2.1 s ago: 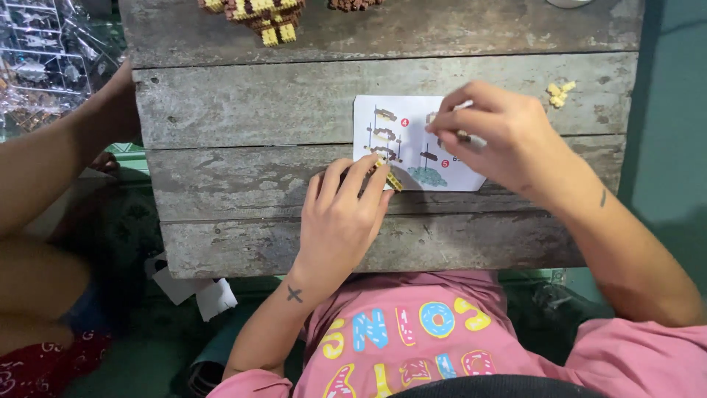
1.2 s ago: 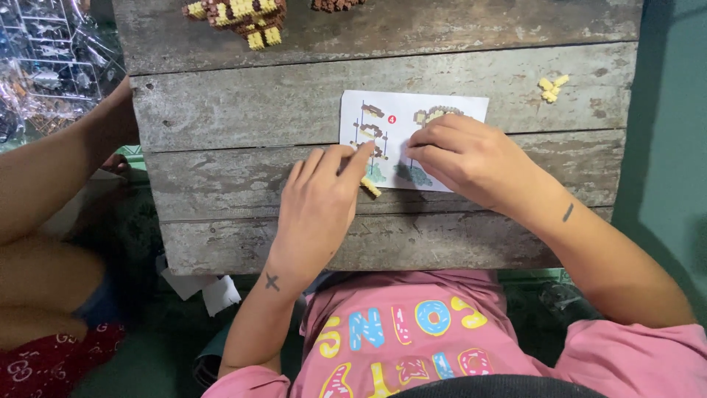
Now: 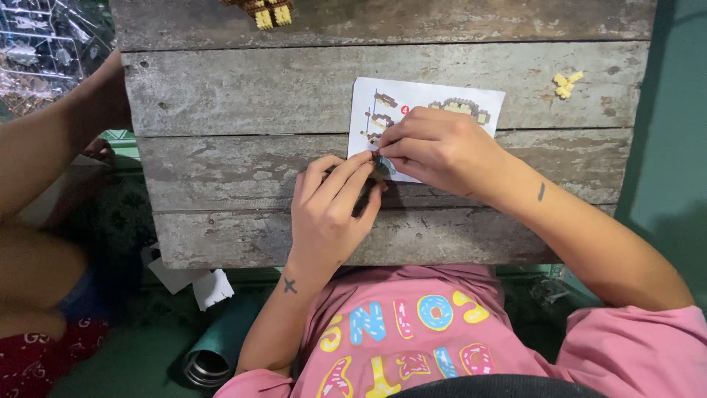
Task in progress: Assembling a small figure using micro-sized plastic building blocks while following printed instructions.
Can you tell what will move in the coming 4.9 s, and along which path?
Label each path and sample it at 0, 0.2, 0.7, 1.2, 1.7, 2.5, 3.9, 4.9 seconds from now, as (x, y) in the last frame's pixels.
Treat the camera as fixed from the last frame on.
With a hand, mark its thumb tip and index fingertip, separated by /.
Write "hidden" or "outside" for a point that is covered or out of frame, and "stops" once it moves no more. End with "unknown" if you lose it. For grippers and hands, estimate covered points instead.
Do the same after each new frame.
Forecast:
brown and yellow block frame: (374, 170) (374, 170) (379, 174) (378, 177) (386, 176) (390, 174) (394, 171) (392, 168)
left hand: (375, 182)/(370, 163) (377, 180)/(372, 161) (381, 181)/(374, 169) (388, 185)/(375, 165) (382, 185)/(379, 172) (384, 178)/(381, 168) stops
right hand: (388, 149)/(389, 152) (387, 149)/(389, 154) (396, 30)/(390, 24) unknown

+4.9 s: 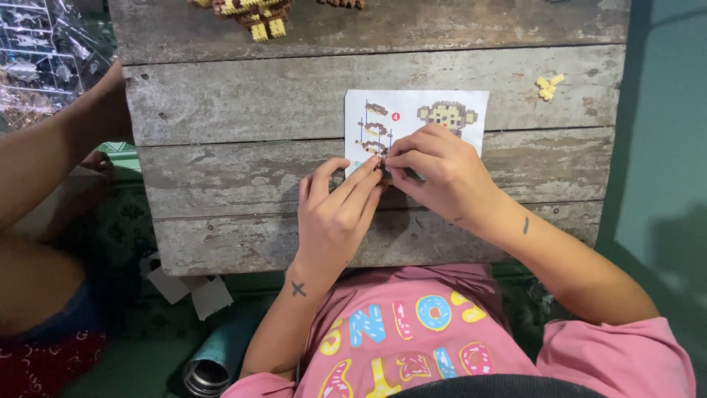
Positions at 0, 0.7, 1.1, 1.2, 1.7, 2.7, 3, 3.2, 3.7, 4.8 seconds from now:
right hand: (390, 162)/(396, 163) (390, 164)/(397, 165) (391, 73)/(383, 83) unknown

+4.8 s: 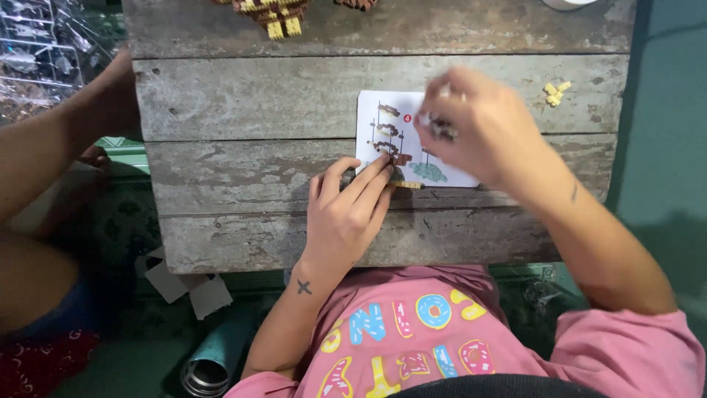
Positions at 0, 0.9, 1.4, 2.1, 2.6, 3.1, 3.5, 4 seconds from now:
tiny brown brick: hidden hidden hidden hidden hidden (434, 153) (424, 157) (407, 160)
right hand: (418, 118)/(428, 119) (417, 155)/(420, 151) (416, 156)/(418, 150) (420, 22)/(415, 23) unknown

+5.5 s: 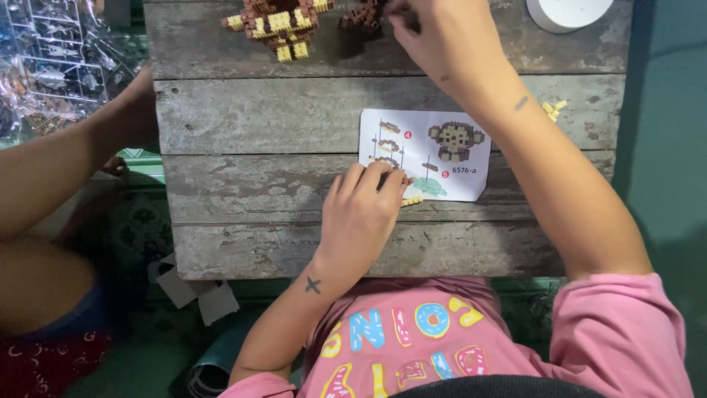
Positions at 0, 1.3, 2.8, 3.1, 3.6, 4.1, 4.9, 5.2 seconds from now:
brown and yellow block frame: (408, 191) (391, 180) (384, 160) (378, 158) (386, 162) (387, 160) stops
tiny brown brick: hidden hidden hidden (401, 8) (415, 132) (391, 144) stops
left hand: (401, 179)/(397, 182) (394, 174)/(395, 169) (379, 152)/(385, 145) (374, 139)/(372, 138) (380, 144)/(382, 129) (381, 148)/(380, 137) (381, 144)/(381, 132) (388, 147)/(381, 134)
right hand: (404, 15)/(397, 11) (420, 176)/(413, 168) (416, 23)/(414, 3) (403, 5)/(408, 4) (423, 137)/(420, 125) (397, 148)/(396, 147) (403, 148)/(401, 130) (397, 153)/(398, 136)

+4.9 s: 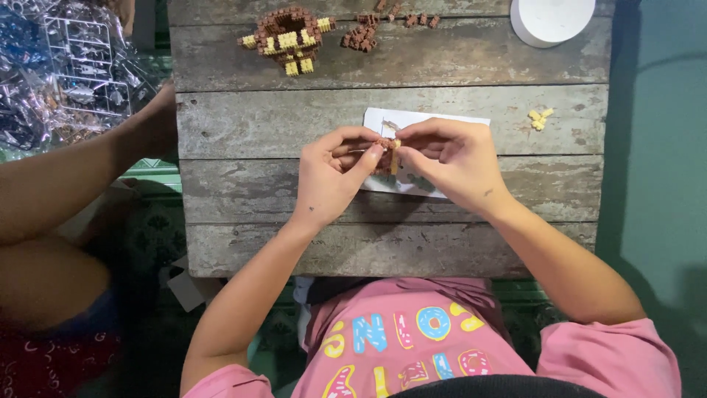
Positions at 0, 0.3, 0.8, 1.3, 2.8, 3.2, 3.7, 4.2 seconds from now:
brown and yellow block frame: (387, 157) (384, 157) (392, 157) (406, 161) (429, 170) (421, 167) stops
left hand: (380, 147)/(380, 137) (387, 150)/(381, 139) (391, 152)/(389, 136) (396, 155)/(403, 137) (366, 173)/(367, 167) (362, 175)/(363, 167) (378, 181)/(378, 169) (401, 198)/(419, 178)
right hand: (401, 151)/(399, 135) (395, 156)/(397, 140) (395, 154)/(400, 144) (423, 155)/(423, 139) (440, 184)/(452, 174) (449, 185)/(465, 166) (459, 110)/(466, 102) unknown

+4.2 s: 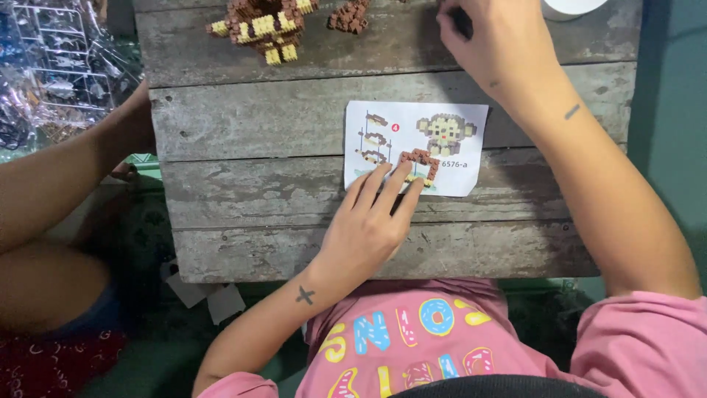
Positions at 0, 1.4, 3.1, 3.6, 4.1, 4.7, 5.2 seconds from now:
brown and yellow block frame: (419, 168) (420, 167) (425, 170) (432, 186) (424, 171) (417, 182) (416, 181)
tiny brown brick: hidden hidden outside (398, 180) stops
left hand: (399, 203)/(419, 180) (412, 208)/(423, 177) (413, 211)/(429, 183) (399, 195)/(394, 164) (388, 183)/(391, 164) stops

